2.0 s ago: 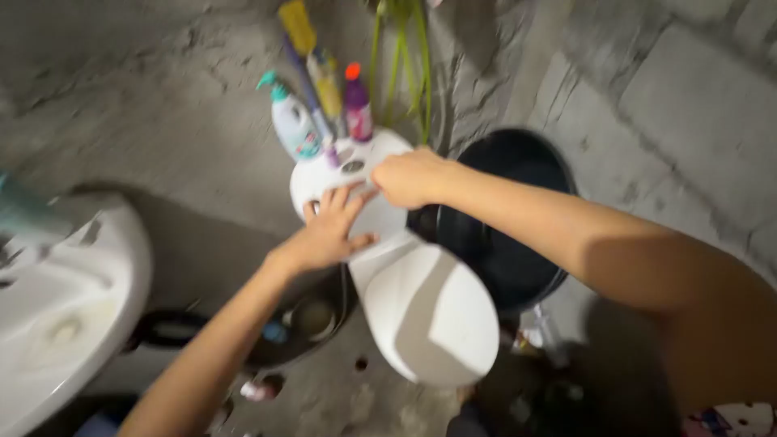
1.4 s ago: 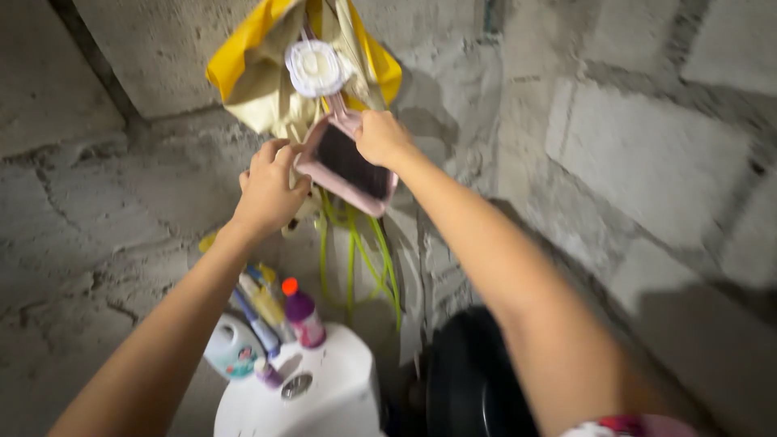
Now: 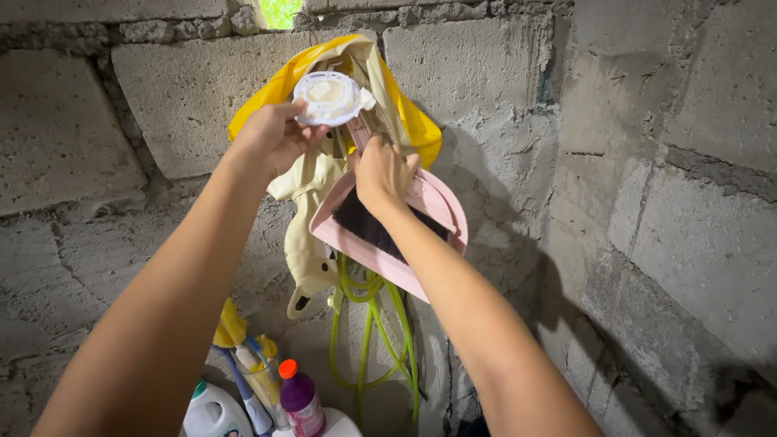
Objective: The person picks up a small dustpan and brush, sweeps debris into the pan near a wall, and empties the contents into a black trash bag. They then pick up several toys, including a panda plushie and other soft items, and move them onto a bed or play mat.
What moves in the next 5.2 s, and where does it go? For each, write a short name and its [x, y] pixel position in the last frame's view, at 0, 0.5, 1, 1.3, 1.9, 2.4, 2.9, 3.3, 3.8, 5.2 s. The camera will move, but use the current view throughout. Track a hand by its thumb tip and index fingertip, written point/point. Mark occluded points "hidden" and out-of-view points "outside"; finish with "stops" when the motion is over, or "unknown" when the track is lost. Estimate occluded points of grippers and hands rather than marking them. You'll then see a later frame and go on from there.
pink dustpan: [388, 231] [396, 220] [403, 225] [439, 218] [382, 169] [404, 195] [430, 351] outside hidden hidden
pink hand brush with black bristles: [386, 221] [392, 211] [413, 216] [441, 208] [390, 153] [409, 177] [434, 324] outside hidden hidden
white round hanging air freshener: [329, 98] [320, 124] [323, 140] [334, 128] [314, 110] [323, 143] [328, 156] [328, 156] hidden hidden
left hand: [300, 104]/[308, 107] [291, 132]/[302, 133] [299, 139]/[307, 144] [316, 126]/[322, 135] [303, 125]/[308, 127] [308, 154]/[310, 151] [246, 200]/[249, 194] outside unknown
right hand: [358, 155]/[372, 151] [363, 137]/[374, 130] [389, 134]/[390, 144] [403, 128]/[397, 145] [361, 82]/[374, 97] [375, 104]/[382, 118] [352, 264]/[365, 254] outside unknown

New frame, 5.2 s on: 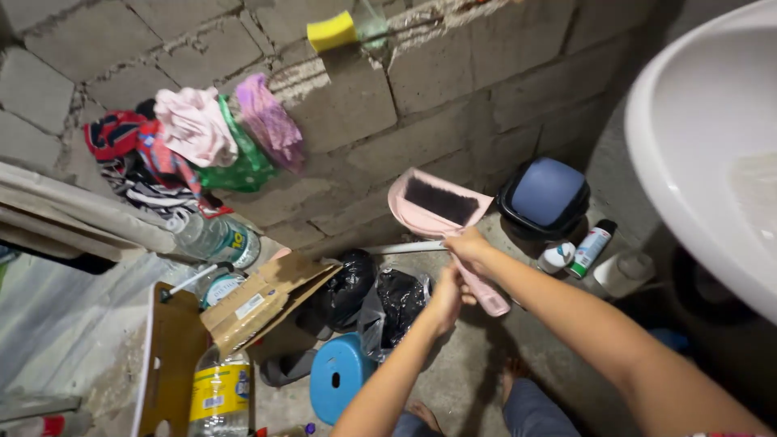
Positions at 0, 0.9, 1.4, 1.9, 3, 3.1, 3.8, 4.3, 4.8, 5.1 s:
pink dustpan: [437, 206] [450, 282] stops
pink hand brush with black bristles: [439, 204] [449, 280] stops
small jar with orange lid: [464, 254] [464, 254] [470, 248] [522, 256] stops
long white tube: [407, 248] [407, 248] [407, 248] [407, 248] [413, 262] [404, 270] [355, 302] [363, 298] [376, 311] [378, 304]
clear plastic bag of black trash: [395, 313] [398, 310] [405, 290] [405, 290] [405, 290] [399, 319] [395, 311] [401, 314] [403, 313] [411, 317]
left hand: [454, 263]/[475, 272] [426, 280]/[414, 270] [441, 265]/[437, 264] [462, 277]/[459, 271] [391, 282]/[383, 273] [374, 306]/[363, 285] [328, 294]/[317, 286] [362, 281]/[360, 270] [372, 292]/[370, 283] [383, 295]/[379, 291]
right hand: [443, 241]/[445, 237] [460, 290]/[466, 289] [463, 253]/[458, 240] [505, 249]/[505, 239] [418, 264]/[418, 266] [405, 272]/[404, 275] [402, 311]/[385, 316] [377, 333]/[367, 334] [366, 320]/[363, 316] [400, 314]/[398, 312]

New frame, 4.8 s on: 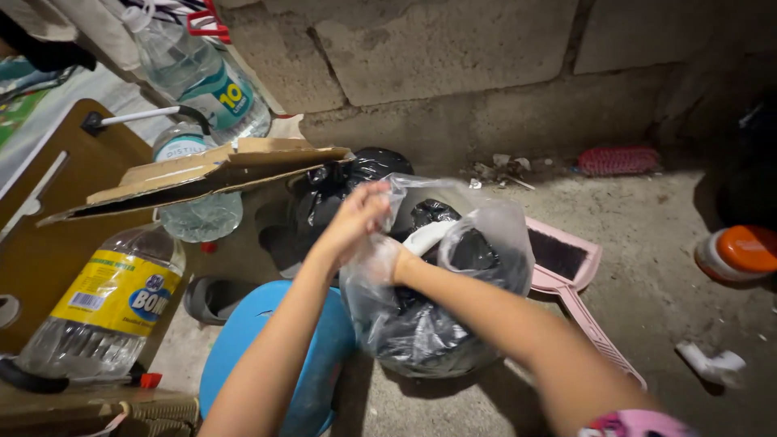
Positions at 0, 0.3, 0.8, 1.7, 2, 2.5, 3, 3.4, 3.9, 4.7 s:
pink dustpan: [559, 260] [559, 260] [559, 260] [559, 260] [559, 260] [535, 250] [522, 230] [525, 224] [515, 161] [392, 155]
pink hand brush with black bristles: [556, 257] [556, 257] [556, 257] [556, 257] [556, 257] [532, 249] [519, 231] [523, 223] [520, 158] [441, 203]
long white tube: [382, 255] [385, 228] [413, 251] [409, 245] [424, 256] [468, 286] stops
clear plastic bag of black trash: [435, 279] [449, 291] [423, 291] [425, 278] [440, 271] [424, 300] [510, 318] stops
left hand: [383, 202]/[386, 188] [405, 228]/[401, 221] [413, 245]/[417, 218] [389, 220]/[388, 221] [499, 179]/[500, 128] [471, 249]/[471, 237] [490, 242]/[493, 239] [553, 296]/[546, 320] [523, 222]/[546, 231] [403, 215]/[425, 236]
right hand: [358, 267]/[357, 259] [426, 273]/[425, 267] [432, 242]/[440, 227] [425, 222]/[415, 210] [560, 128]/[551, 117] [582, 329]/[584, 292] [602, 327]/[599, 320] [590, 332]/[599, 331] [574, 282]/[599, 285] [486, 248]/[484, 249]

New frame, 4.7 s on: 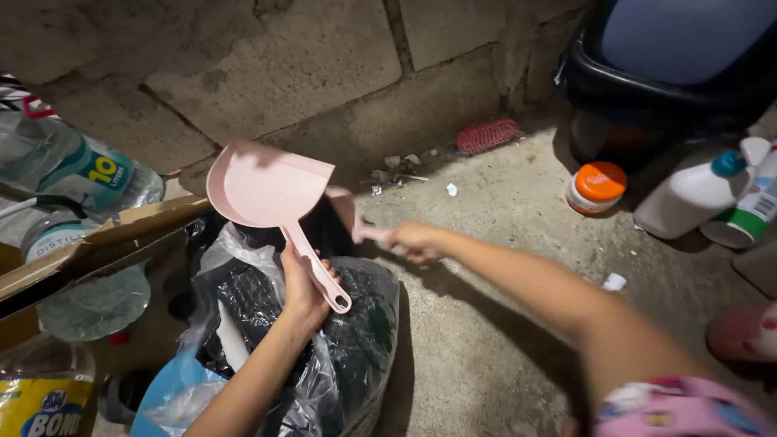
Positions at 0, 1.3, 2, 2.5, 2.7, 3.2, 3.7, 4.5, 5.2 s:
pink dustpan: [267, 185] [366, 194] [368, 215] [368, 215] [368, 215] [368, 215] [368, 215] [387, 206] [383, 204]
pink hand brush with black bristles: [341, 216] [416, 166] [451, 224] [451, 224] [451, 224] [451, 224] [451, 224] [540, 138] [508, 138]
red scrub brush: [487, 135] [487, 135] [484, 134] [481, 149] [469, 147] [581, 152] [615, 170] stops
left hand: [285, 240]/[316, 254] [370, 245]/[380, 255] [418, 199]/[405, 174] [451, 203]/[448, 202] [458, 172]/[449, 174] [533, 156]/[532, 157] [507, 202]/[502, 193] [408, 277]/[394, 233] [395, 259]/[384, 270]
right hand: [387, 247]/[388, 248] [480, 206]/[482, 206] [502, 136]/[498, 131] [491, 162]/[488, 132] [456, 151]/[486, 130] [556, 170]/[565, 133] [527, 217]/[527, 195] [540, 176]/[541, 181] [511, 169]/[519, 162]

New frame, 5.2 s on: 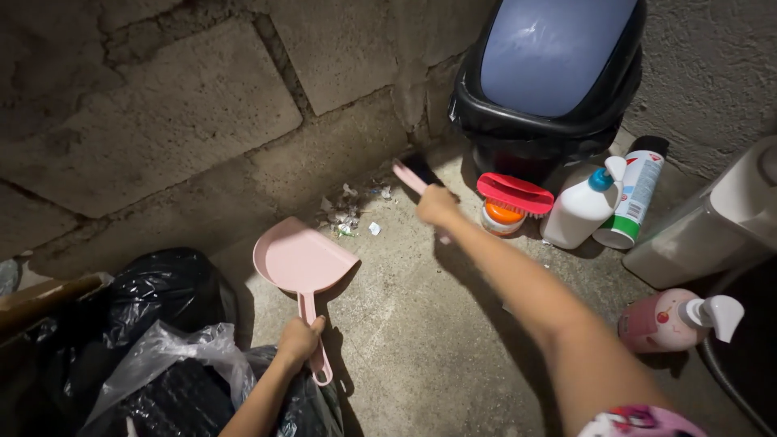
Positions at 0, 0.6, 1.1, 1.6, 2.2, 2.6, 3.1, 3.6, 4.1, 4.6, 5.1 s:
pink dustpan: [302, 257] [300, 261] [301, 264] [298, 265] [294, 280] [288, 289] [288, 286] [273, 258] [241, 227] [270, 232] [309, 259]
pink hand brush with black bristles: [415, 175] [357, 205] [352, 214] [360, 205] [321, 224] [335, 222] [381, 240] [368, 236] [327, 252] [316, 270] [439, 233]
left hand: [322, 318]/[311, 333] [317, 327]/[307, 339] [316, 331]/[303, 342] [316, 331]/[300, 341] [313, 346]/[301, 365] [307, 355]/[294, 367] [308, 355]/[294, 366] [289, 334]/[281, 353] [252, 311]/[253, 328] [269, 321]/[266, 335] [315, 325]/[303, 341]
right hand: [423, 205]/[429, 197] [389, 228]/[392, 228] [370, 243]/[374, 240] [374, 238]/[382, 233] [346, 243]/[351, 235] [357, 248]/[363, 241] [396, 278]/[401, 276] [401, 257]/[403, 270] [343, 282]/[375, 286] [327, 283]/[332, 282] [478, 278]/[482, 277]

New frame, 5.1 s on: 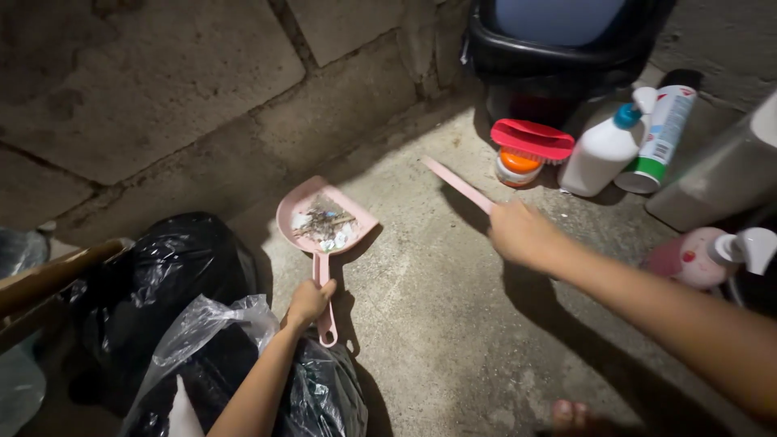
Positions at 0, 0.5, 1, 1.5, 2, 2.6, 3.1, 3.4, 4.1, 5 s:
pink dustpan: [323, 218] [313, 223] [311, 218] [311, 219] [311, 217] [294, 225] [291, 233] [294, 233] [292, 233] [289, 221]
pink hand brush with black bristles: [455, 185] [329, 208] [366, 181] [413, 149] [451, 130] [432, 136] [337, 176] [337, 195] [316, 200] [366, 186]
left hand: [332, 282]/[322, 297] [335, 288]/[320, 296] [317, 281]/[303, 292] [318, 285]/[304, 297] [319, 283]/[305, 294] [300, 289]/[290, 301] [303, 297]/[291, 312] [307, 297]/[292, 309] [305, 297]/[292, 310] [308, 295]/[304, 313]
right hand: [496, 228]/[501, 227] [366, 246]/[363, 238] [400, 203]/[398, 201] [430, 176]/[431, 172] [460, 168]/[460, 166] [461, 181]/[462, 178] [380, 211]/[382, 205] [369, 216]/[369, 210] [371, 223]/[368, 220] [396, 224]/[401, 202]

